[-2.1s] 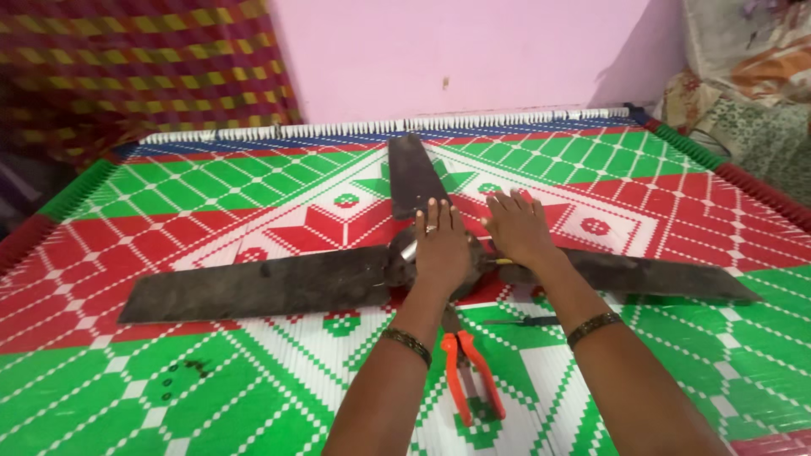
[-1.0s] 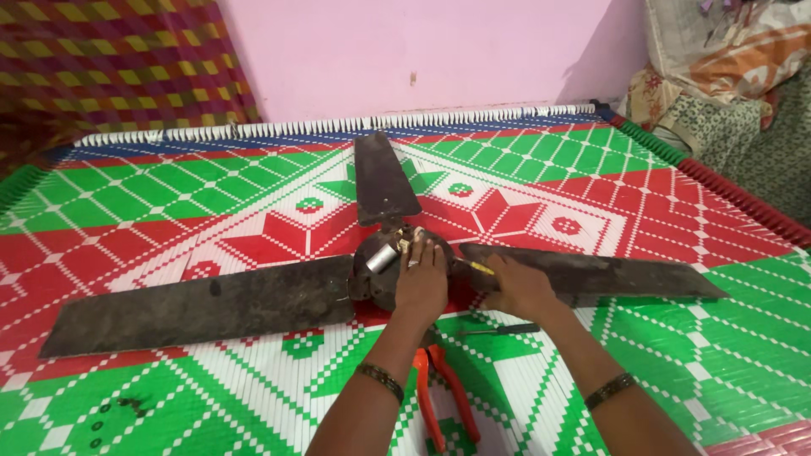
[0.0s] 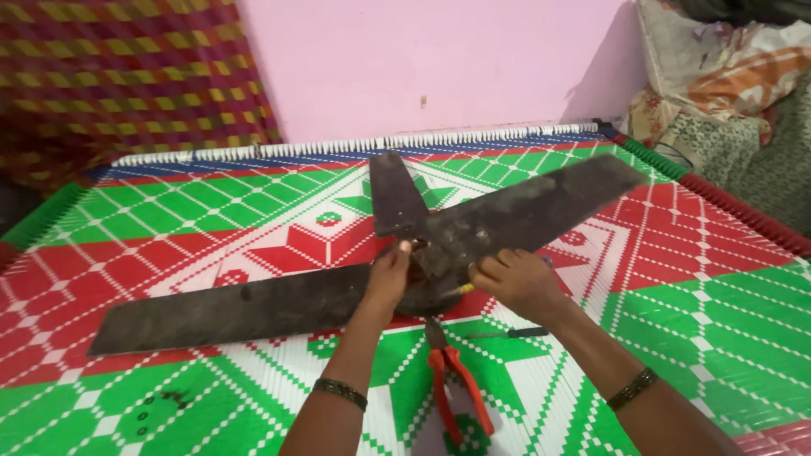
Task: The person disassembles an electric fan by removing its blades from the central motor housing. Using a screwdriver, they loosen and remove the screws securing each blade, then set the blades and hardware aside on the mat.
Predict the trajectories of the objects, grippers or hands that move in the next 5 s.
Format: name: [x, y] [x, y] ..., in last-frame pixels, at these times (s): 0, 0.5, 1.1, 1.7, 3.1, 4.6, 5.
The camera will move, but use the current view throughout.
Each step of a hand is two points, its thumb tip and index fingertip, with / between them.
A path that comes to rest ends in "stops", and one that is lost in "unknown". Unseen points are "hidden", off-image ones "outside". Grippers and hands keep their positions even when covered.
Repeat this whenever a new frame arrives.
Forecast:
dark metal fan blade: [526, 215] [444, 220] [304, 247] [211, 297] [325, 270] [561, 270] [562, 267]
purple and yellow screwdriver: [471, 286] [403, 345] [355, 325] [288, 372] [423, 316] [636, 304] [640, 291]
small black-handled screwdriver: [514, 333] [514, 333] [514, 333] [514, 333] [514, 333] [502, 327] [490, 321]
left hand: [409, 240]/[418, 247] [339, 266]/[348, 265] [227, 320]/[241, 309] [137, 365]/[163, 366] [324, 351]/[322, 341] [565, 346]/[560, 330] [565, 346]/[560, 330]
right hand: [488, 283]/[476, 273] [419, 326]/[399, 318] [332, 315]/[340, 323] [263, 383]/[276, 374] [401, 328]/[405, 305] [616, 310]/[619, 307] [624, 294]/[626, 294]

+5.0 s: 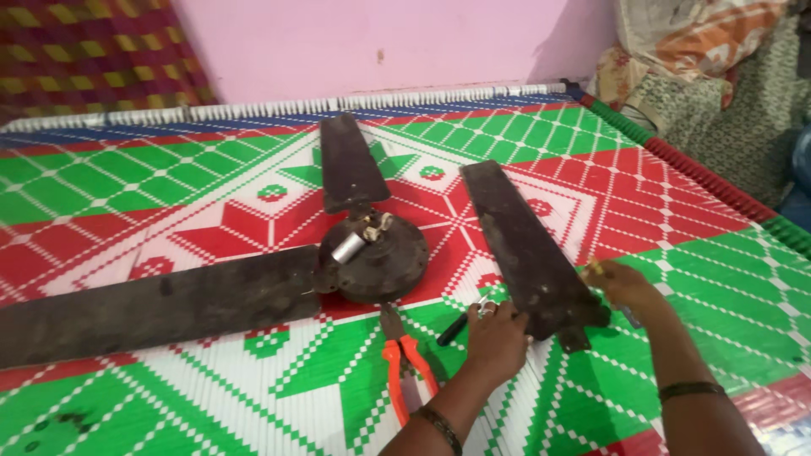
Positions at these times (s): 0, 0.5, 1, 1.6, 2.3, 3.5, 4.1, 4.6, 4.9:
purple and yellow screwdriver: [603, 276] [458, 233] [317, 224] [319, 234] [318, 235] [312, 240] [299, 246] [301, 240] [305, 243]
left hand: [529, 341]/[524, 324] [415, 258]/[400, 234] [324, 255]/[325, 238] [297, 265]/[291, 248] [294, 266]/[290, 248] [293, 266]/[290, 249] stops
right hand: [586, 278]/[588, 277] [480, 246]/[476, 226] [319, 231]/[310, 203] [327, 227]/[315, 196] [321, 228]/[321, 201] [305, 224]/[299, 212] [288, 185]/[299, 224] [292, 191]/[282, 200] [298, 195]/[282, 192]

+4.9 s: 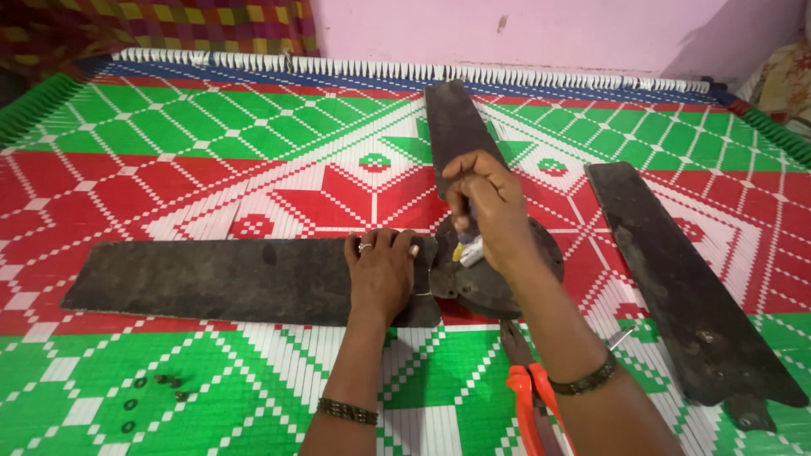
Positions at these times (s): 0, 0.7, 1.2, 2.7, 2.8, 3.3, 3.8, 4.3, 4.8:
purple and yellow screwdriver: [463, 236] [461, 237] [477, 236] [460, 234] [458, 236] [466, 237] [475, 230] [480, 234] [458, 240]
left hand: [412, 251]/[410, 236] [412, 251]/[405, 238] [423, 243]/[421, 218] [431, 304]/[421, 267] [433, 303]/[423, 267] [440, 303]/[421, 264] stops
right hand: [464, 176]/[447, 170] [467, 166]/[459, 174] [497, 171]/[488, 166] [432, 214]/[443, 201] [434, 203]/[432, 191] [478, 170]/[473, 185] [486, 152]/[486, 182] [505, 154]/[501, 187] [450, 156]/[461, 196]

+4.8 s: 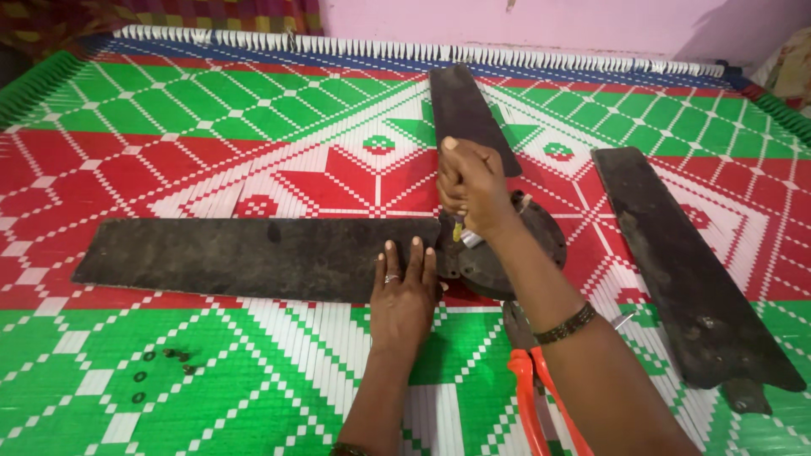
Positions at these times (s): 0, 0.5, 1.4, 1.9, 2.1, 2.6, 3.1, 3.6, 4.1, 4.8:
ceiling fan motor with two blades: [504, 248] [504, 248] [504, 248] [504, 246] [504, 244] [499, 255] [496, 250] [497, 252] [500, 281] [497, 294]
purple and yellow screwdriver: [459, 222] [469, 219] [463, 214] [528, 199] [577, 199] [533, 201] [518, 203] [521, 208] [522, 239] [541, 212]
left hand: [441, 284]/[428, 248] [441, 285]/[430, 250] [442, 280]/[432, 245] [449, 284]/[433, 243] [440, 283]/[431, 241] [413, 263]/[426, 225] [459, 281]/[439, 285] [467, 276]/[464, 275] [456, 308]/[448, 313] [385, 269]/[416, 269]
right hand: [451, 138]/[463, 178] [497, 127]/[490, 160] [461, 139]/[466, 170] [552, 112]/[549, 148] [565, 127]/[578, 153] [515, 210]/[512, 199] [501, 215]/[506, 206] [505, 214]/[512, 206] [505, 245]/[509, 237] [517, 214]/[525, 182]

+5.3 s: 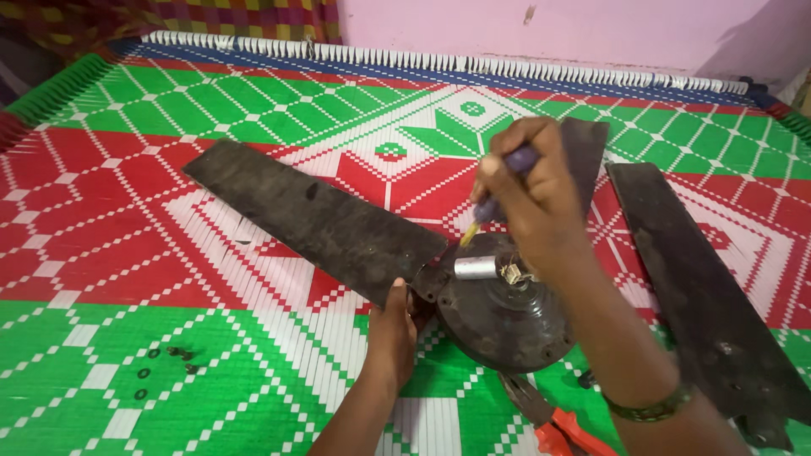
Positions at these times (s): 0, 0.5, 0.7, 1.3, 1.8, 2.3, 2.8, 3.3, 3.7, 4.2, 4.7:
purple and yellow screwdriver: [489, 203] [470, 222] [468, 222] [457, 228] [444, 233] [441, 232] [441, 238] [447, 228] [457, 231] [435, 237] [426, 240]
left hand: [399, 279]/[417, 271] [402, 278]/[416, 272] [401, 278]/[419, 273] [402, 278]/[420, 274] [403, 276]/[423, 279] [400, 281]/[412, 286] [402, 282]/[407, 294] [401, 284]/[413, 292] [399, 283]/[414, 275] [403, 285]/[412, 286] [398, 285]/[412, 290]
right hand: [486, 163]/[508, 148] [470, 178]/[478, 178] [478, 173]/[477, 181] [472, 143]/[462, 176] [443, 138]/[446, 188] [454, 139]/[442, 171] [437, 145]/[438, 189] [438, 141]/[452, 183] [474, 144]/[469, 179] [414, 152]/[427, 190] [396, 184]/[412, 214]

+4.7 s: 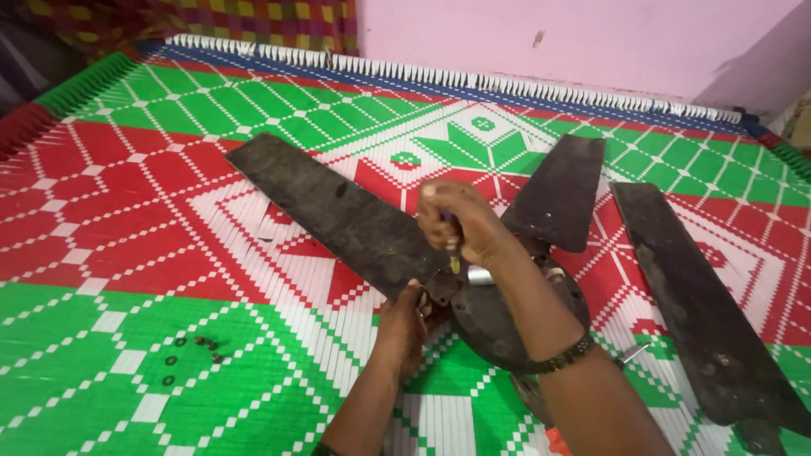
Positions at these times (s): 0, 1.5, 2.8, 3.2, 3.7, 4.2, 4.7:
purple and yellow screwdriver: [452, 241] [476, 249] [481, 250] [472, 244] [466, 238] [472, 249] [470, 248]
right hand: [427, 189]/[440, 216] [490, 253]/[495, 239] [512, 177]/[494, 196] [486, 165]/[475, 189] [447, 194]/[472, 188] [477, 246]/[501, 229] [480, 249]/[490, 223]

